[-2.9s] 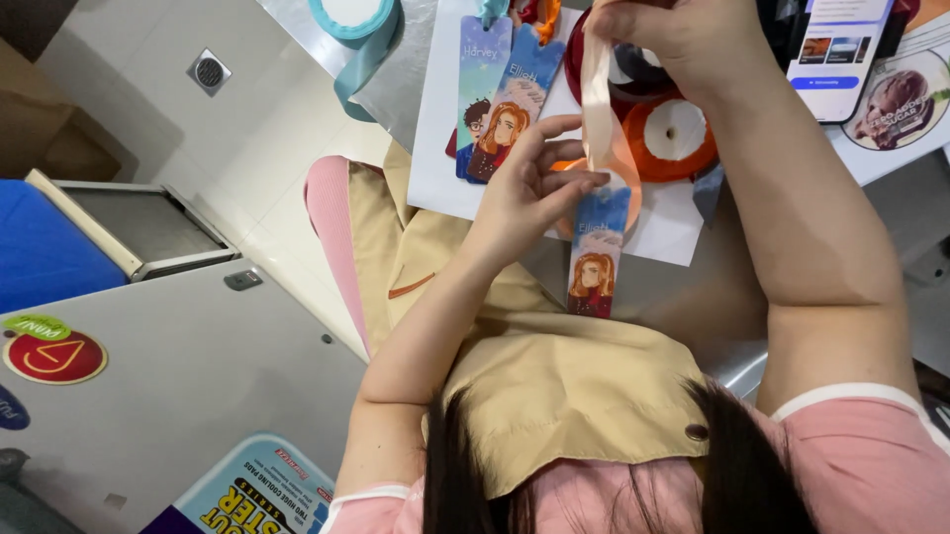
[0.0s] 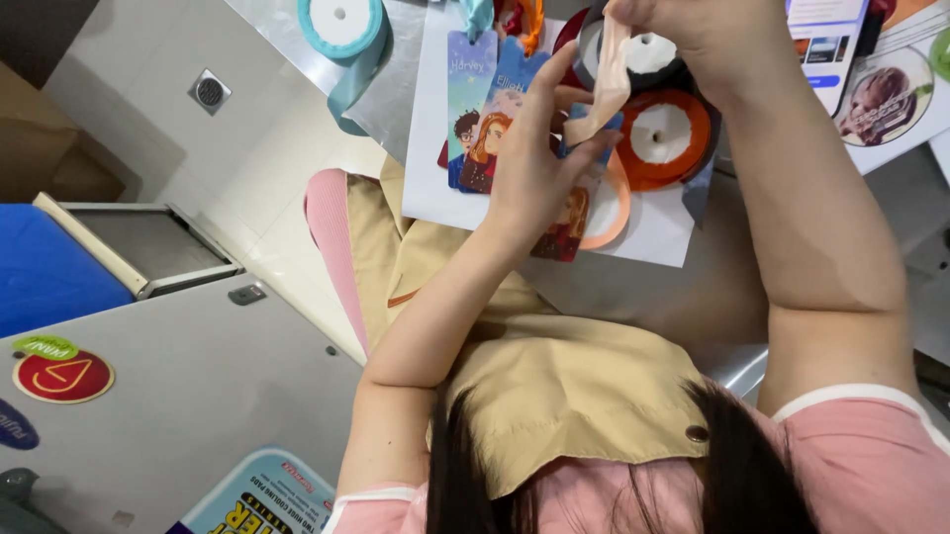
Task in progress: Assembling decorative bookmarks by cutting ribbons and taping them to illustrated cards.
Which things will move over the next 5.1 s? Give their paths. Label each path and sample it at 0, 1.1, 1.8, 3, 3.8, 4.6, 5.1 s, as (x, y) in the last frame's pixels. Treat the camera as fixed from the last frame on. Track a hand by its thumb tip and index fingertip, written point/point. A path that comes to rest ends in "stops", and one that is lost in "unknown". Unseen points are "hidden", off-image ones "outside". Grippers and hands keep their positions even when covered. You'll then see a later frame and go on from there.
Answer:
peach ribbon strip: (609, 86) (547, 142) (552, 219) (564, 223) stops
white-handled scissors: hidden (768, 186) (898, 195) (634, 246) (634, 238) (627, 235) (627, 234)
Elliott bookmark without ribbon: (573, 205) (548, 147) stops
left hand: (616, 138)/(573, 52) (531, 126)/(529, 118) (551, 229)/(552, 219) (562, 198)/(531, 156) (567, 201)/(542, 163) (558, 200)/(530, 167) (559, 199)/(533, 167)
right hand: (615, 6)/outside (760, 175)/(803, 157) (872, 247)/(873, 200) (653, 298)/(606, 248) (650, 293)/(614, 242) (637, 287)/(616, 250) (637, 285)/(621, 251)

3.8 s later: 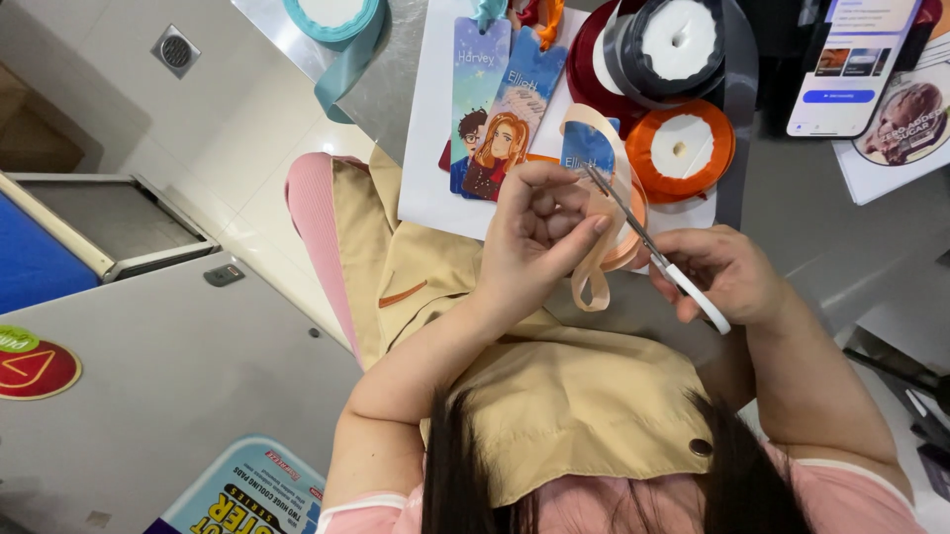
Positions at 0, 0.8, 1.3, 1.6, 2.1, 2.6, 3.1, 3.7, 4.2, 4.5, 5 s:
peach ribbon strip: (597, 245) (591, 246) (592, 247) (584, 252) (599, 258) (597, 261) (583, 261) (574, 262) (566, 267) (575, 266) (595, 271)
white-handled scissors: (659, 258) (650, 253) (649, 250) (695, 240) (671, 264) (662, 255) (655, 252) (651, 250) (650, 249) (660, 260) (658, 257)
left hand: (594, 220)/(568, 176) (584, 218)/(555, 180) (586, 218)/(559, 180) (589, 214)/(569, 195) (616, 222)/(601, 179) (617, 220)/(603, 185) (606, 213)/(595, 185) (600, 199)/(597, 188) (602, 201)/(600, 195) (604, 204)/(604, 200) (625, 221)/(621, 218)
right hand: (676, 321)/(635, 259) (659, 311)/(636, 267) (659, 307)/(642, 269) (705, 308)/(660, 254) (677, 328)/(641, 263) (658, 314)/(640, 264) (650, 310)/(639, 265) (644, 306)/(637, 266) (643, 302)/(638, 266) (652, 322)/(632, 271) (650, 318)/(631, 263)

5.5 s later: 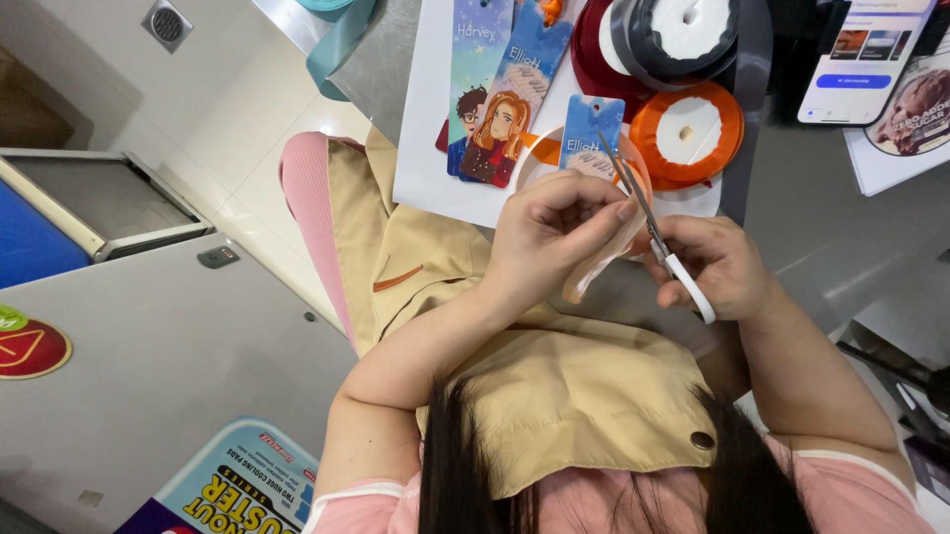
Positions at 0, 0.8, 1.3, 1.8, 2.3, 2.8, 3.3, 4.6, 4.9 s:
white-handled scissors: (661, 245) (667, 226) (671, 267) (670, 253) (665, 250) (666, 250) (665, 254) stops
left hand: (631, 209)/(627, 204) (620, 203)/(616, 202) (602, 202)/(595, 210) (607, 203)/(604, 207) (613, 207)/(611, 209) (611, 206)/(610, 211) (606, 206)/(602, 209) (605, 208)/(600, 217) (608, 209)/(603, 221)
right hand: (651, 305)/(633, 251) (645, 283)/(646, 243) (663, 326)/(643, 251) (672, 320)/(646, 254) (673, 316)/(639, 254) (669, 313)/(647, 255) (665, 316)/(649, 258) (671, 320)/(648, 264) (669, 320)/(645, 265)

